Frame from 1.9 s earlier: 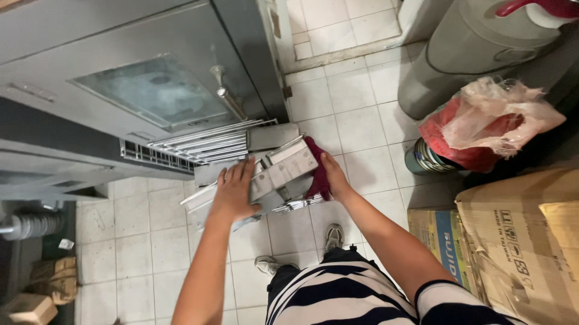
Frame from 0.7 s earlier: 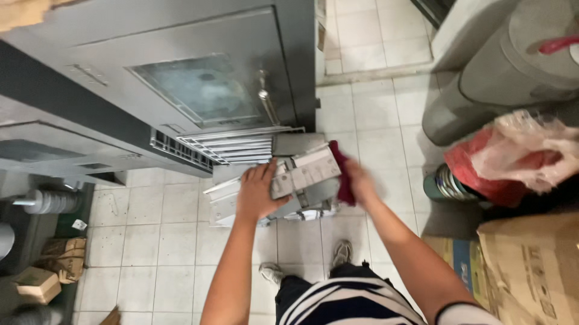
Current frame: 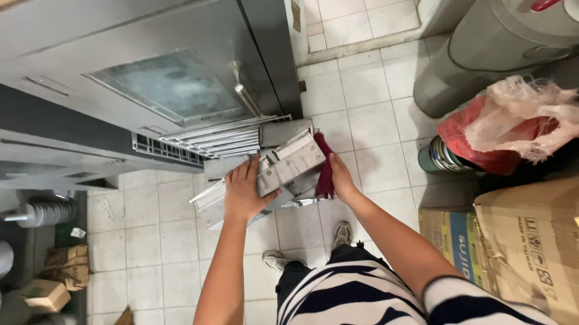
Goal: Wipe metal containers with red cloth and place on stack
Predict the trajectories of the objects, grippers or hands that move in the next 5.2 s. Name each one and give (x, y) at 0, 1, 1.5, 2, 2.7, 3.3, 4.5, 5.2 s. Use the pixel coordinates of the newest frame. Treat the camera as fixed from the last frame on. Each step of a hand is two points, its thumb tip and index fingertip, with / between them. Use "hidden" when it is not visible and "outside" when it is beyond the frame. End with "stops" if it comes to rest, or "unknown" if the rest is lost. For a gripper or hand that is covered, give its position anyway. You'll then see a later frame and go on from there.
dark red cloth: (324, 168) (324, 181) (297, 148) (244, 178) (239, 191) (308, 187) (280, 166) (310, 157)
rectangular metal container: (262, 181) (259, 184) (257, 190) (249, 190) (241, 200) (248, 195) (248, 197) (252, 196)
left hand: (280, 201)/(258, 162) (280, 199)/(258, 162) (262, 221)/(227, 174) (229, 238)/(210, 197) stops
right hand: (331, 157)/(325, 155) (328, 154)/(320, 160) (304, 167)/(298, 157) (241, 204)/(244, 194) (232, 212)/(239, 203) (322, 180)/(311, 167) (287, 191)/(281, 175) (312, 183)/(308, 169)

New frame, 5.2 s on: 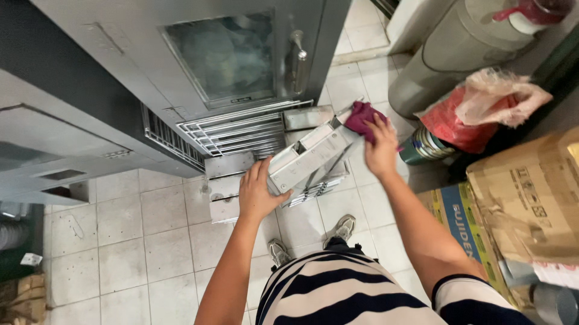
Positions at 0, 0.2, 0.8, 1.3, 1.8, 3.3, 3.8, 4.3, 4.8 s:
dark red cloth: (365, 120) (324, 155) (369, 147) (342, 155) (338, 164) (342, 163) (325, 163) (315, 160) (300, 169)
rectangular metal container: (318, 155) (320, 153) (321, 151) (324, 145) (328, 144) (328, 138) (325, 137) (319, 139) (320, 133)
left hand: (291, 201)/(271, 163) (290, 202)/(271, 164) (295, 200)/(273, 156) (307, 174)/(295, 136) (311, 175)/(298, 136) (312, 174)/(297, 137) (311, 170)/(294, 133) (299, 149)/(289, 131) (295, 148)/(287, 130)
right hand: (365, 144)/(363, 131) (330, 180)/(319, 160) (366, 147)/(374, 144) (336, 174)/(338, 155) (336, 182)/(332, 166) (344, 161)/(352, 151) (319, 178)/(323, 160) (308, 184)/(307, 166) (297, 194)/(292, 179)

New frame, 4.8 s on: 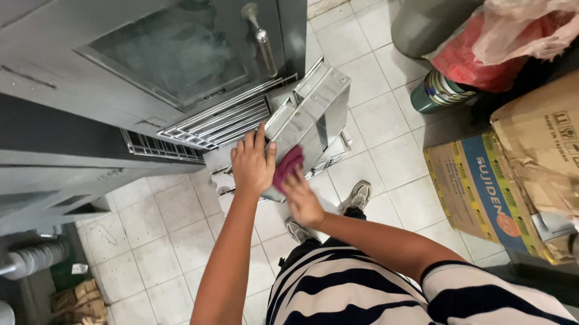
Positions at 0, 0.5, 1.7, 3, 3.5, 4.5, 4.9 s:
dark red cloth: (288, 169) (317, 165) (301, 179) (302, 186) (305, 189) (298, 190) (324, 178)
left hand: (275, 150)/(263, 130) (275, 153)/(263, 132) (283, 151)/(266, 132) (285, 152)/(269, 133) (288, 155)/(272, 135) stops
right hand: (289, 196)/(280, 183) (325, 181)/(319, 173) (306, 189)/(298, 180) (303, 173)/(312, 173) (304, 178)/(313, 179) (298, 191)/(308, 176) (329, 164)/(339, 162)

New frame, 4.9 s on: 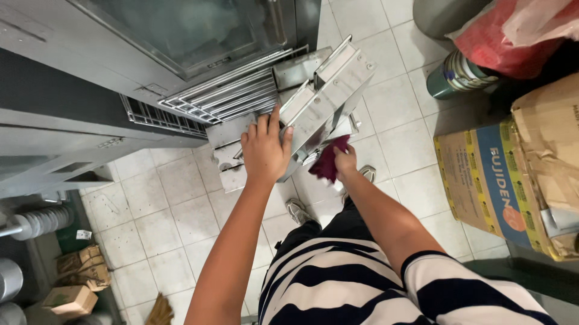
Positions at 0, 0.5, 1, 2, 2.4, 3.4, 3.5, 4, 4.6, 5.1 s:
dark red cloth: (328, 160) (327, 141) (359, 147) (303, 173) (306, 168) (331, 68) (357, 45) (340, 77) (381, 65) (382, 86)
rectangular metal container: (313, 107) (312, 104) (311, 111) (308, 111) (308, 114) (300, 117) (300, 114) (296, 115) (310, 116) (331, 116)
left hand: (292, 136)/(278, 113) (294, 130)/(278, 109) (296, 133)/(279, 113) (297, 133)/(278, 111) (296, 139)/(279, 116) (303, 140)/(279, 111) (303, 142)/(277, 113) (301, 159)/(269, 114) (309, 159)/(286, 112) (295, 149)/(308, 96)
right hand: (334, 146)/(345, 144) (345, 132)/(345, 124) (367, 137)/(360, 140) (298, 177)/(301, 167) (299, 168)/(301, 158) (344, 76)/(345, 65) (373, 48)/(373, 43) (347, 104)/(335, 91) (393, 59)/(388, 53) (400, 86)/(397, 77)

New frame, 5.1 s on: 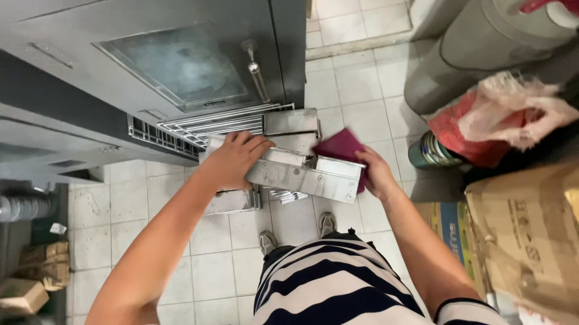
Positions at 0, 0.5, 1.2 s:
dark red cloth: (344, 152) (326, 203) (303, 197)
rectangular metal container: (285, 170) (281, 166) (276, 151)
left hand: (249, 191)/(268, 151) (254, 150)/(289, 144) (265, 149)/(262, 124)
right hand: (358, 155)/(357, 147) (330, 204)/(330, 193) (299, 196)/(300, 186)

